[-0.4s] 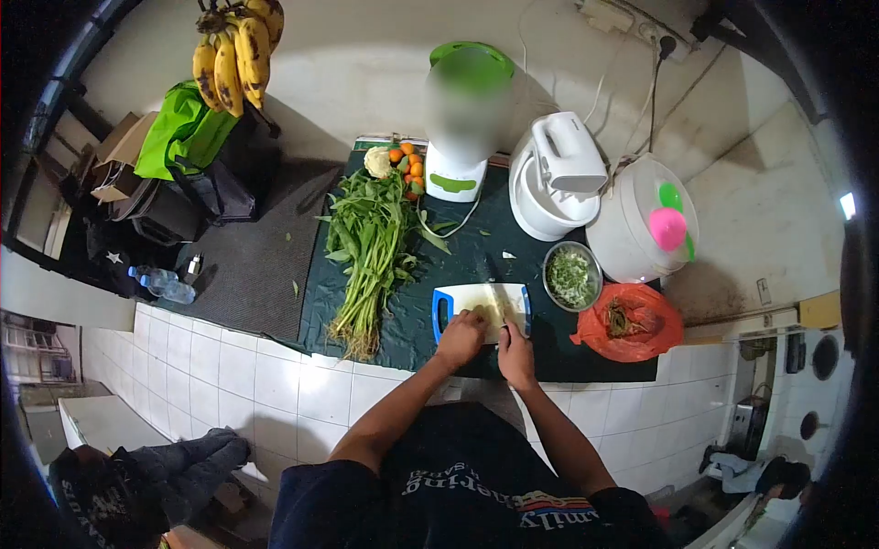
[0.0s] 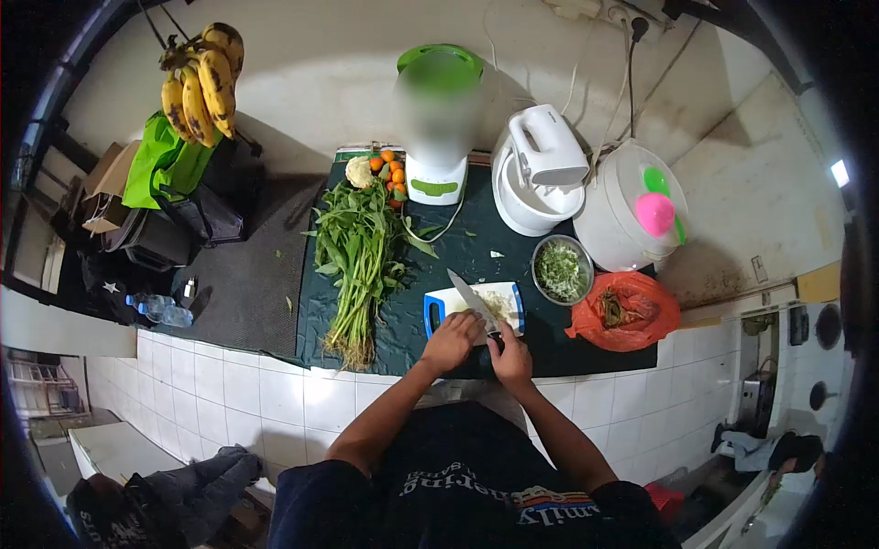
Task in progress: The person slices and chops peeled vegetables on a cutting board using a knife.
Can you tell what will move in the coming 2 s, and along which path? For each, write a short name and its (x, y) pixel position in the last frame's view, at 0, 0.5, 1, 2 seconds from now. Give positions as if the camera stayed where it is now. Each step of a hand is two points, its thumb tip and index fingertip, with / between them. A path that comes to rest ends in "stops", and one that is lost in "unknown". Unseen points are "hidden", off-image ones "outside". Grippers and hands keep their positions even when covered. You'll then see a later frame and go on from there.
left hand: (472, 339)/(481, 320) (485, 333)/(498, 316) (488, 340)/(501, 325) (488, 307)/(497, 298)

